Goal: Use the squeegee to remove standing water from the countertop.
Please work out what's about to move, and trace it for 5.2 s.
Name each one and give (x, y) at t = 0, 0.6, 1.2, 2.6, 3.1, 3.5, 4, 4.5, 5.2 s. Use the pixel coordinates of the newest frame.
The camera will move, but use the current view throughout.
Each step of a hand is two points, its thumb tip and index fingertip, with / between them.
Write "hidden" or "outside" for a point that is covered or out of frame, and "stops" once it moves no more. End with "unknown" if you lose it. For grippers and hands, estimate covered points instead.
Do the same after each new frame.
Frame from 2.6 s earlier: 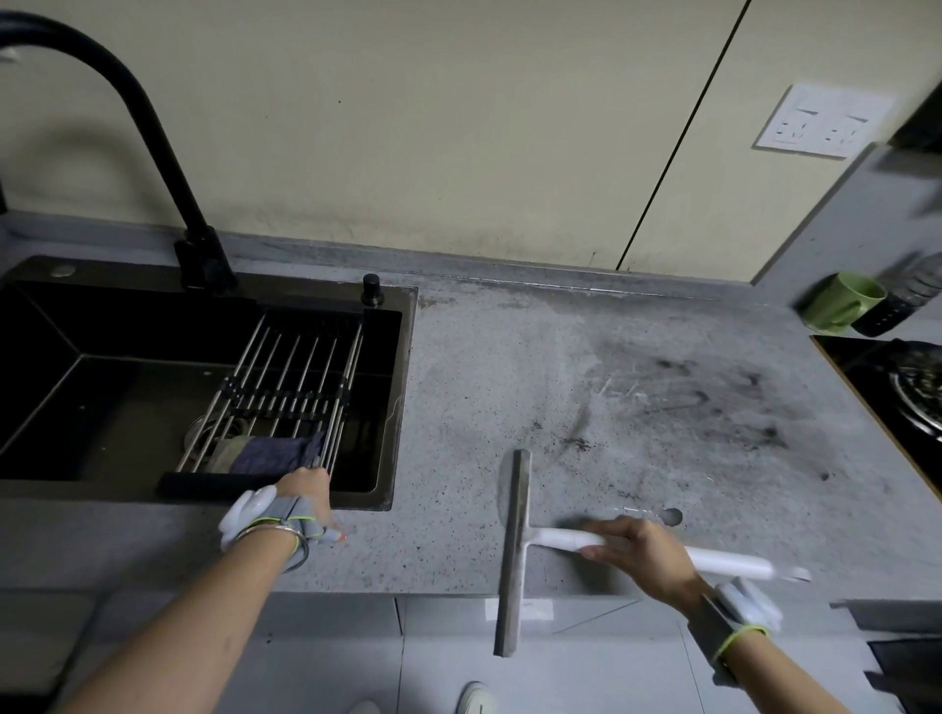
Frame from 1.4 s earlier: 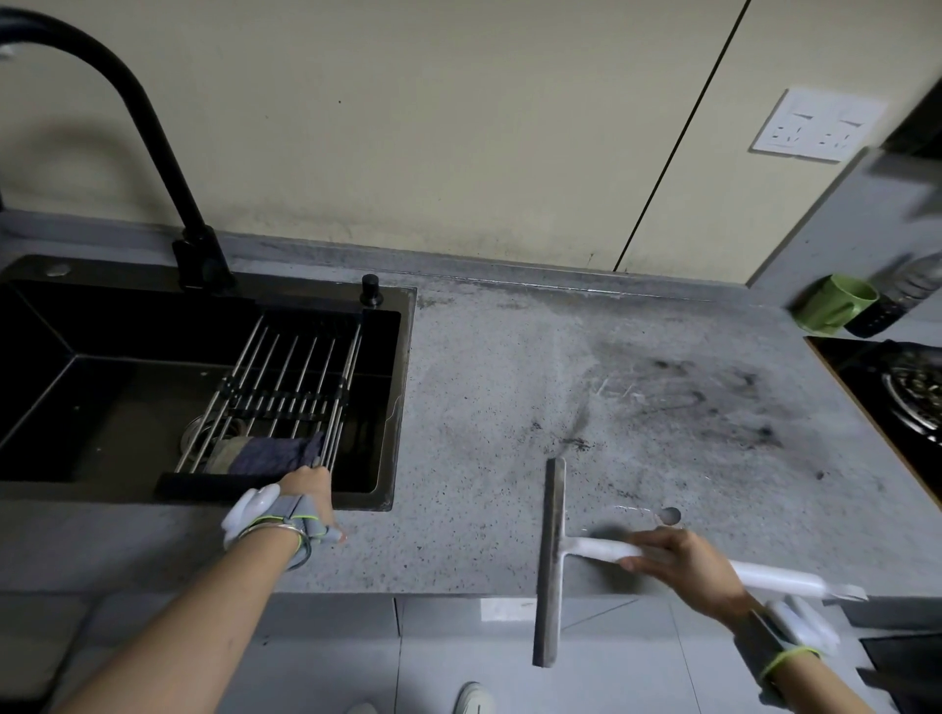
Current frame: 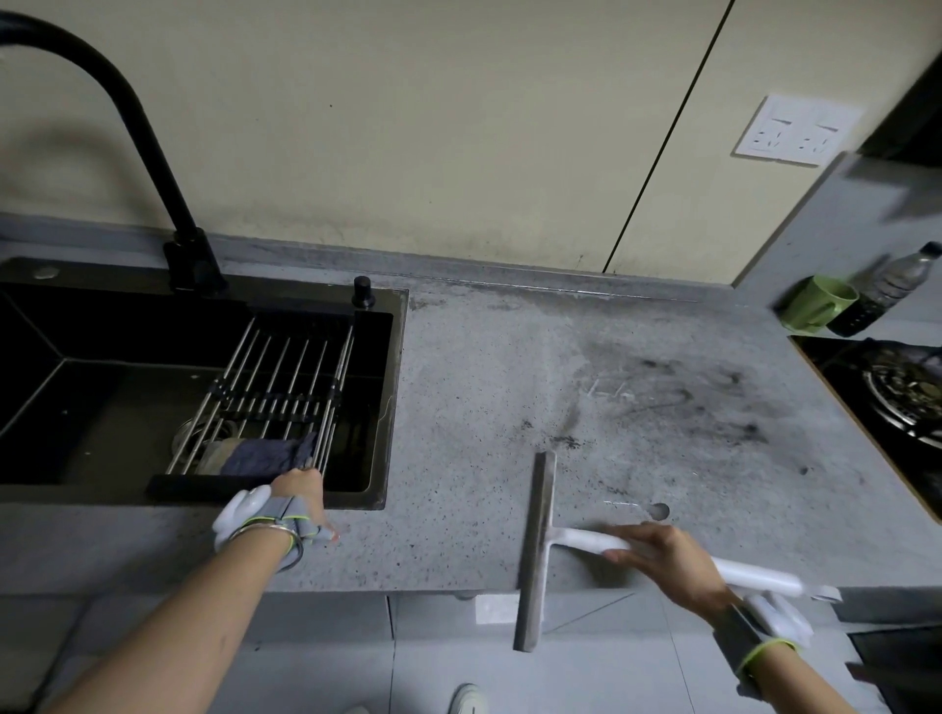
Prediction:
white squeegee: (606, 545) (510, 524) (581, 529) (601, 537) (562, 538) (486, 518) (604, 538) (545, 532) (566, 522)
left hand: (339, 525)/(311, 493) (339, 528)/(309, 486) (374, 518)/(311, 467) (379, 530)/(308, 471) unknown
right hand: (605, 554)/(603, 531) (510, 524)/(505, 505) (580, 539)/(577, 517) (601, 547)/(601, 523) (559, 542)/(557, 521) (483, 520)/(480, 502) (604, 550)/(601, 527) (542, 537)/(539, 516) (566, 531)/(566, 508)

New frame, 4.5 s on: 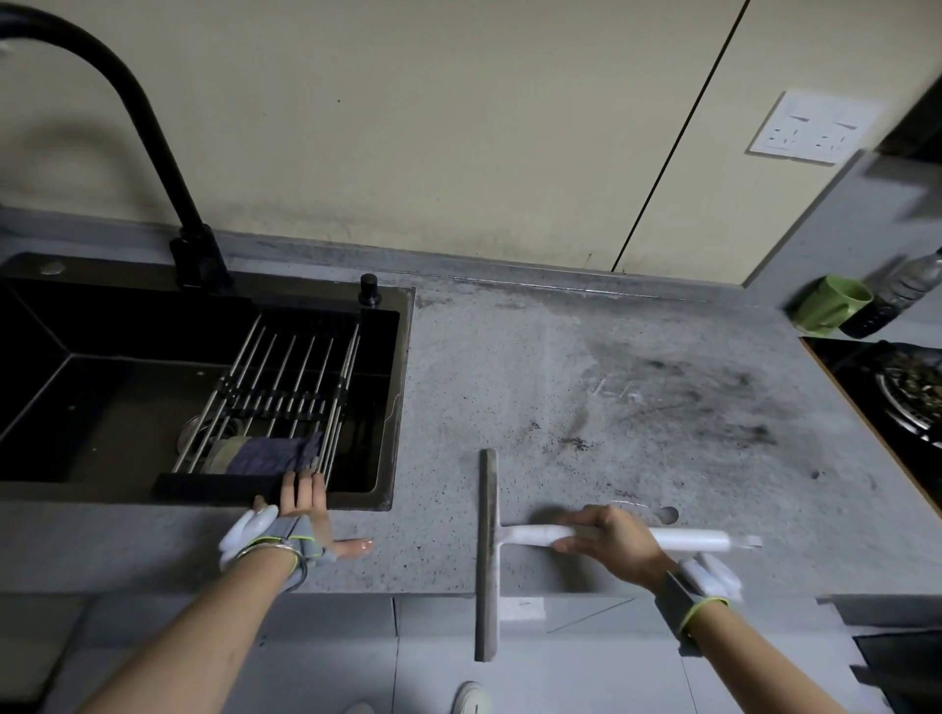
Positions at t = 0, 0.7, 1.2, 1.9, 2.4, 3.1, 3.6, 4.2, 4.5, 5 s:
white squeegee: (553, 536) (575, 526) (569, 530) (543, 510) (587, 528) (497, 502) (595, 527) (487, 510) (506, 504) (594, 507)
left hand: (367, 540)/(311, 469) (369, 542)/(313, 470) (368, 541)/(309, 469) (370, 538)/(311, 470) (371, 538)/(310, 470) (370, 539)/(309, 468) (371, 538)/(310, 470) (370, 538)/(309, 468) (370, 539)/(309, 468) (367, 496)/(304, 460)
right hand: (551, 541)/(547, 520) (576, 536)/(575, 511) (567, 535)/(565, 516) (543, 520)/(542, 498) (585, 535)/(583, 517) (496, 510)/(493, 489) (593, 533)/(593, 513) (485, 512)/(483, 494) (507, 509)/(505, 488) (592, 512)/(588, 496)

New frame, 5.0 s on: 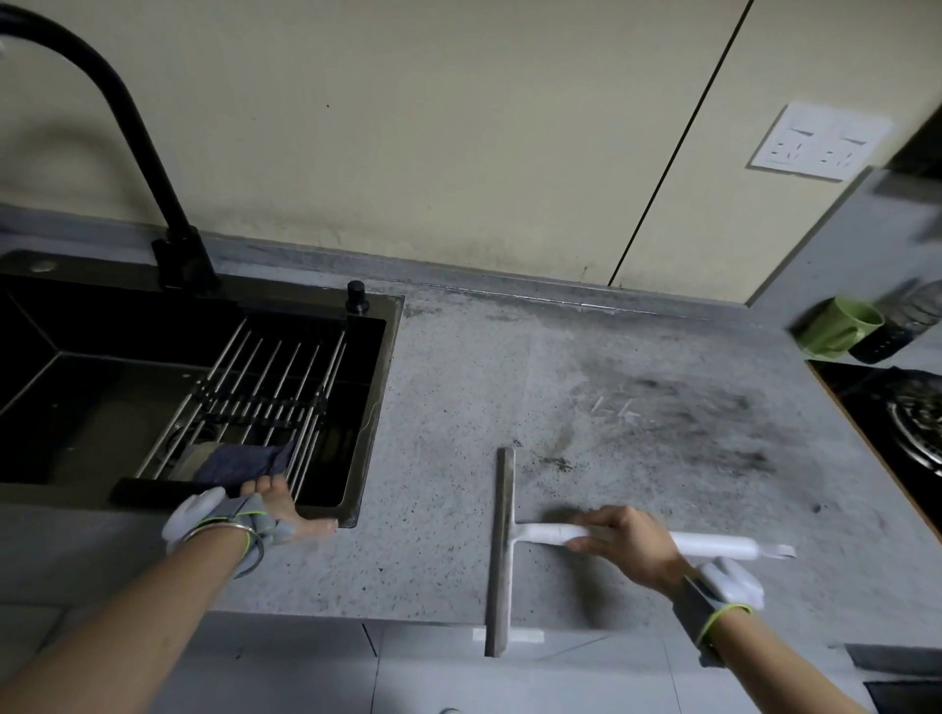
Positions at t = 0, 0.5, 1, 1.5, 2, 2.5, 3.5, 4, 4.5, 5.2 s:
white squeegee: (568, 534) (467, 521) (563, 530) (538, 534) (460, 514) (547, 514) (448, 517) (556, 557) (545, 564) (485, 541)
left hand: (331, 511)/(271, 470) (312, 470)/(279, 465) (302, 449)/(287, 438) (314, 457)/(306, 443) (313, 464)/(308, 449) (319, 460)/(307, 450) (318, 462)/(304, 460) (321, 464)/(303, 466) (317, 458)/(303, 468) (314, 465)/(302, 471)
right hand: (565, 539)/(564, 521) (465, 519)/(463, 501) (564, 538)/(564, 517) (536, 541)/(535, 520) (457, 515)/(457, 496) (547, 525)/(550, 503) (444, 521)/(447, 502) (559, 573)/(558, 542) (542, 573)/(543, 549) (483, 553)/(484, 525)

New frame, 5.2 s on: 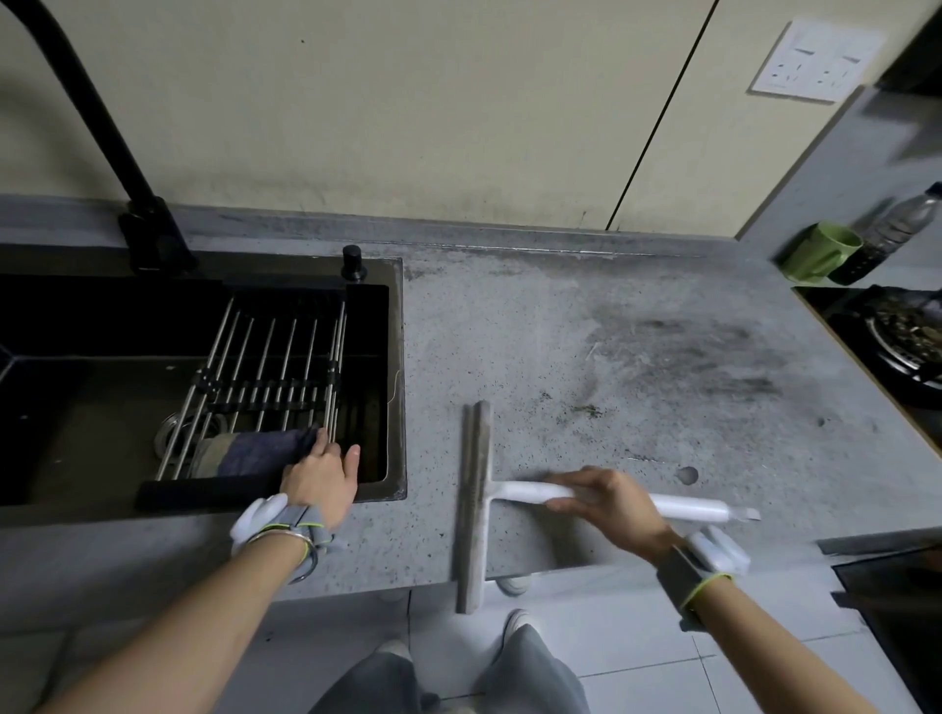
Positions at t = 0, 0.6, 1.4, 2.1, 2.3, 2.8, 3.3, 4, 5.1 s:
white squeegee: (546, 493) (611, 505) (515, 475) (599, 481) (551, 479) (541, 458) (616, 472) (497, 465) (504, 467)
left hand: (352, 443)/(336, 450) (346, 444)/(334, 446) (335, 441)/(329, 440) (345, 426)/(335, 404) (351, 424)/(338, 404) (351, 424)/(338, 405) (352, 411)/(336, 389) (349, 401)/(332, 388) (347, 409)/(334, 387)
right hand: (547, 505)/(541, 478) (611, 515)/(606, 494) (517, 486)/(513, 462) (597, 493)/(593, 473) (550, 489)/(544, 473) (544, 469)/(539, 446) (615, 483)/(611, 464) (498, 469)/(492, 452) (502, 469)/(496, 452)

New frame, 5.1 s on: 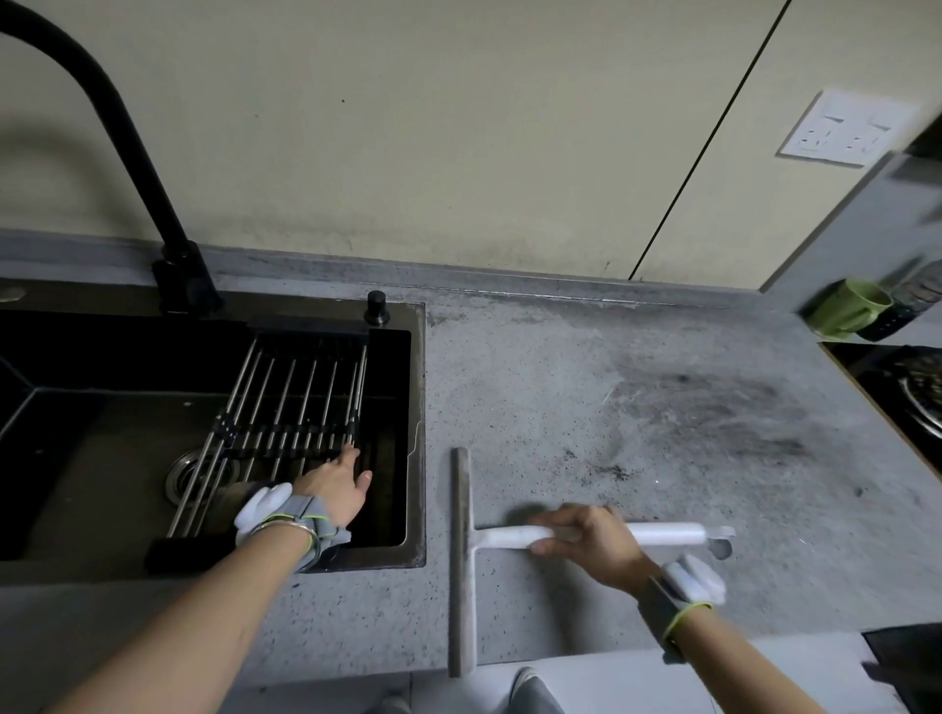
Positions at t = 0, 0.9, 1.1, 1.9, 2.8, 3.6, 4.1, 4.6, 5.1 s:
white squeegee: (530, 537) (621, 527) (571, 523) (636, 508) (510, 525) (641, 552) (524, 540) (650, 541) (586, 537)
right hand: (528, 540)/(521, 519) (621, 540)/(615, 515) (570, 532)/(564, 513) (639, 522)/(636, 506) (511, 527)/(504, 507) (642, 563)/(637, 542) (524, 542)/(518, 523) (655, 561)/(650, 538) (586, 549)/(578, 527)

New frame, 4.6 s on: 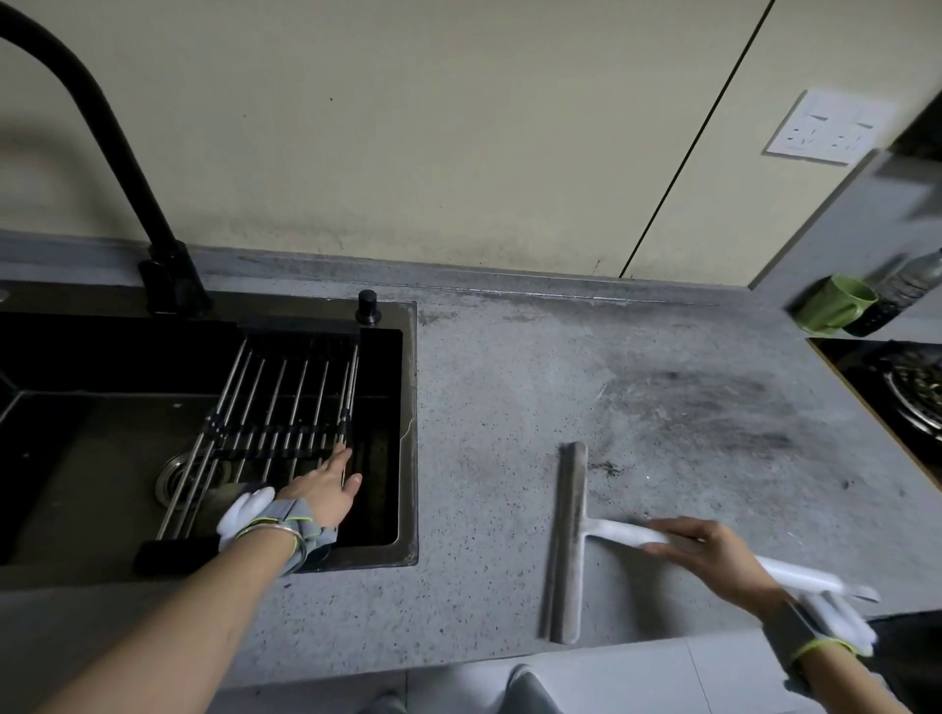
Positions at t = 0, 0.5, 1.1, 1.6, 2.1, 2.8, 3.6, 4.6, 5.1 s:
white squeegee: (640, 536) (577, 533) (530, 527) (631, 535) (528, 528) (627, 512) (485, 516) (567, 503) (491, 507)
right hand: (645, 555)/(640, 533) (577, 544)/(570, 523) (533, 539)/(527, 512) (628, 548)/(626, 528) (525, 533)/(520, 513) (626, 527)/(624, 508) (484, 518)/(479, 498) (564, 510)/(558, 493) (489, 509)/(485, 492)

